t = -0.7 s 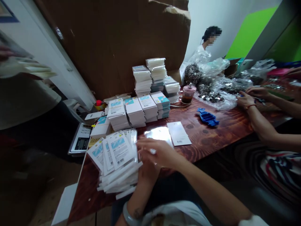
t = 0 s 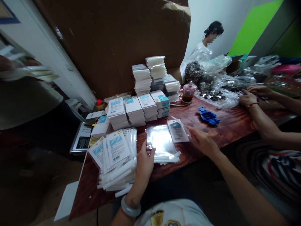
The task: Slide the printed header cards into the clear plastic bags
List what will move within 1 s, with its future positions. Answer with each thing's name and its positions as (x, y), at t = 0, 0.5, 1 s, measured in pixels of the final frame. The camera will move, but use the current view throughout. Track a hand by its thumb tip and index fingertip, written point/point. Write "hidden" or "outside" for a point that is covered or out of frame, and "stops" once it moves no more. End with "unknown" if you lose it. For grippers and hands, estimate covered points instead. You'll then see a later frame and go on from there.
white and blue printed header card: (180, 127) (178, 145) (167, 150)
left hand: (155, 148)/(148, 139) (154, 146)/(153, 143) (166, 152)/(162, 141)
right hand: (192, 135)/(185, 127) (190, 157)/(186, 150) (183, 167)/(169, 159)

